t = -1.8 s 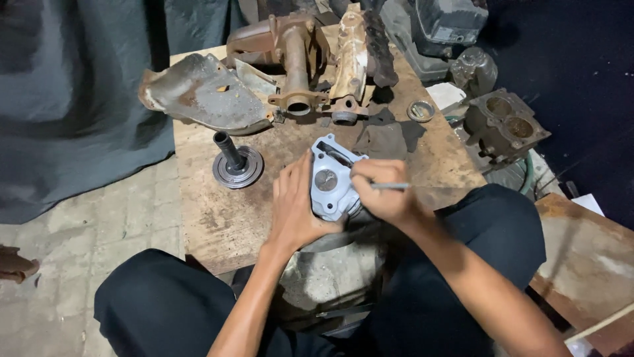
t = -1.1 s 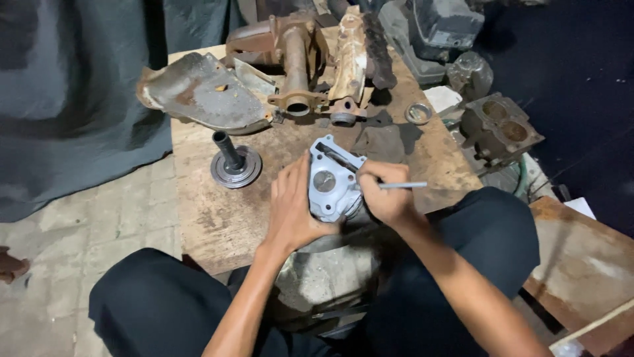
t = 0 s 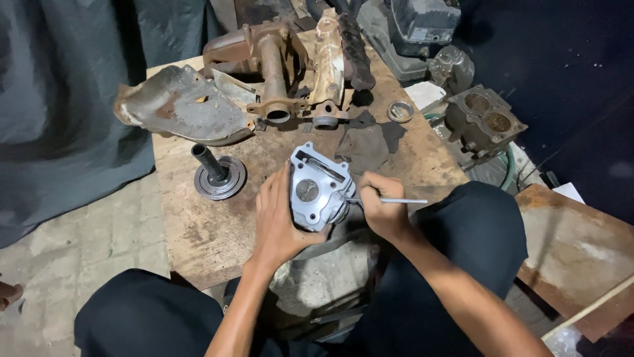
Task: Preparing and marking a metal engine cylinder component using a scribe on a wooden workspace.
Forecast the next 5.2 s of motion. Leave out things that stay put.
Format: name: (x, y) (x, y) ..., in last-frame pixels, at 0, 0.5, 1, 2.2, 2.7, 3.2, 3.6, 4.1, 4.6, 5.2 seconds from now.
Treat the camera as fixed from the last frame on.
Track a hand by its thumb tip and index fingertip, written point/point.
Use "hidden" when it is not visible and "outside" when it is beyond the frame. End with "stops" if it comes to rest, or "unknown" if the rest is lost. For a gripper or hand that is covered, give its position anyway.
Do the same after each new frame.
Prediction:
thin metal scribe: (386, 200) (386, 190) (383, 187) (386, 181) (394, 188) (386, 219) (382, 226) (373, 242) (385, 233) (365, 215)
right hand: (367, 188)/(362, 202) (362, 181)/(357, 197) (361, 181)/(357, 195) (363, 179)/(358, 195) (374, 184)/(368, 197) (355, 200)/(359, 216) (352, 202)/(364, 218) (343, 217)/(345, 227) (359, 205)/(364, 223) (348, 198)/(352, 218)

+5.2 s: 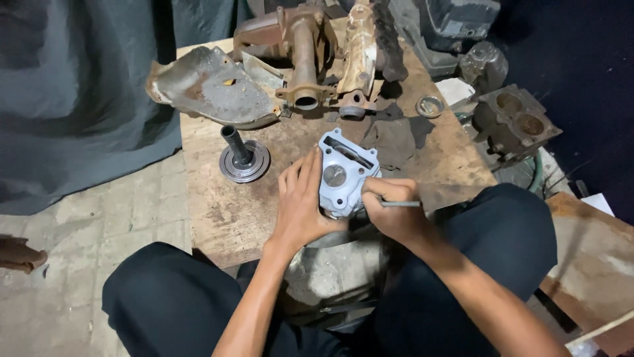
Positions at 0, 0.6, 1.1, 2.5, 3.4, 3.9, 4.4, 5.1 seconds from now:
thin metal scribe: (390, 204) (400, 191) (395, 209) (397, 202) (399, 195) (398, 199) (390, 201) (385, 209)
right hand: (374, 186)/(378, 206) (381, 182)/(378, 201) (374, 183)/(374, 210) (372, 183)/(368, 203) (376, 176)/(375, 199) (372, 179)/(374, 201) (370, 182)/(365, 202) (367, 181)/(364, 207)

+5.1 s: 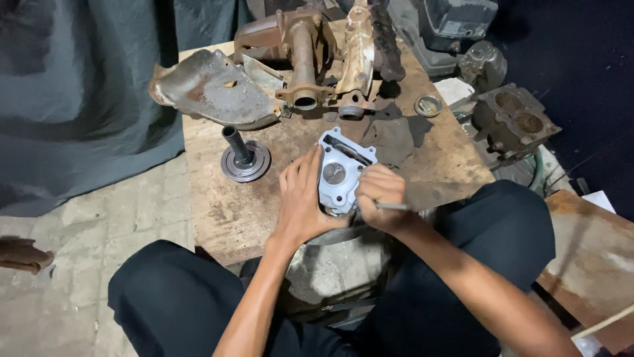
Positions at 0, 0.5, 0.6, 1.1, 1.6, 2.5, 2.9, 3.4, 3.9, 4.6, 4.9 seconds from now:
thin metal scribe: (383, 205) (385, 203) (396, 183) (387, 199) (387, 198) (400, 195) (400, 201) (465, 169) (408, 200) (397, 212) (410, 198)
right hand: (365, 177)/(363, 204) (367, 176)/(365, 200) (376, 170)/(371, 189) (368, 173)/(364, 196) (367, 178)/(365, 199) (372, 171)/(369, 194) (370, 176)/(369, 199) (458, 141)/(455, 150) (383, 186)/(373, 177) (371, 194)/(371, 203) (390, 168)/(385, 191)

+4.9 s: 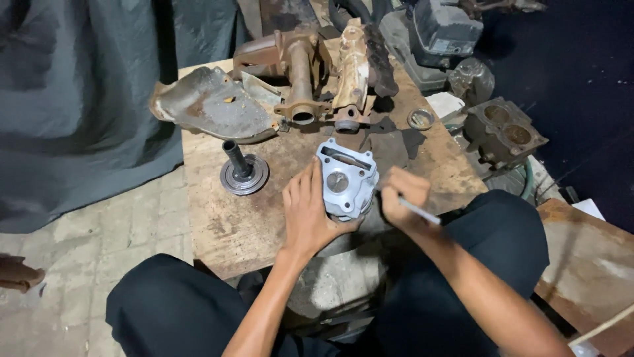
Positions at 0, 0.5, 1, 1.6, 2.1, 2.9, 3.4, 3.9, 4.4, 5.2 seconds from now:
thin metal scribe: (410, 206) (406, 213) (409, 208) (408, 216) (389, 232) (402, 229) (404, 229) (405, 218) (403, 230) (400, 240)
left hand: (360, 220)/(317, 158) (361, 220)/(319, 158) (360, 220)/(319, 158) (365, 217)/(336, 165) (350, 215)/(341, 165) (362, 216)/(346, 169) (353, 212)/(352, 175) stops
right hand: (390, 178)/(386, 199) (380, 183)/(378, 206) (394, 178)/(398, 202) (389, 190)/(393, 211) (366, 209)/(375, 226) (375, 200)/(387, 226) (378, 202)/(392, 223) (384, 192)/(390, 213) (378, 203)/(383, 224) (372, 211)/(387, 232)

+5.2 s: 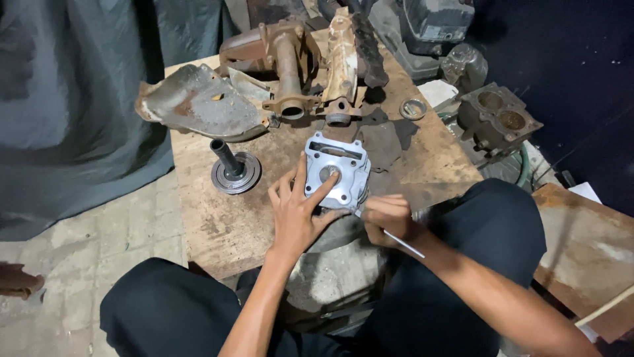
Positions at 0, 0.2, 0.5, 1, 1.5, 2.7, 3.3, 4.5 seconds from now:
thin metal scribe: (391, 236) (394, 222) (393, 225) (387, 244) (413, 207) (376, 245) (393, 238) (403, 199)
right hand: (361, 208)/(378, 228) (367, 196)/(385, 213) (364, 202)/(381, 217) (361, 228)/(378, 234) (397, 184)/(402, 175) (375, 220)/(367, 229) (386, 215)/(380, 222) (391, 189)/(379, 193)

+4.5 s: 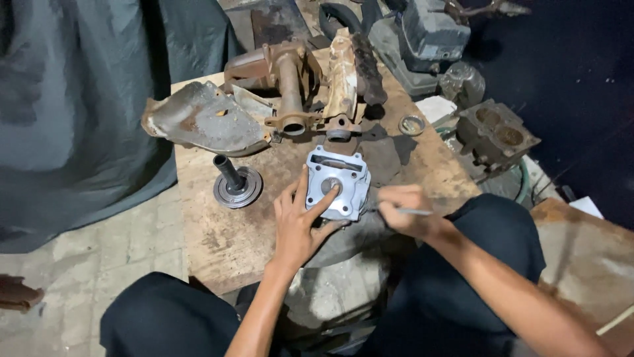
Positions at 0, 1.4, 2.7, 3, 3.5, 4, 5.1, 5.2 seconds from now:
thin metal scribe: (400, 210) (401, 217) (387, 228) (390, 228) (392, 222) (392, 226) (392, 216) (386, 210)
left hand: (346, 220)/(340, 187) (342, 219)/(340, 185) (340, 217)/(339, 184) (341, 216)/(340, 184) (340, 218)/(338, 185) (340, 217)/(337, 186) (335, 226)/(324, 166) (349, 234)/(311, 166)
right hand: (388, 199)/(376, 204) (381, 197)/(393, 220) (366, 209)/(378, 231) (369, 202)/(379, 229) (374, 208)/(374, 216) (371, 202)/(380, 223) (372, 198)/(366, 214) (367, 191)/(362, 212)

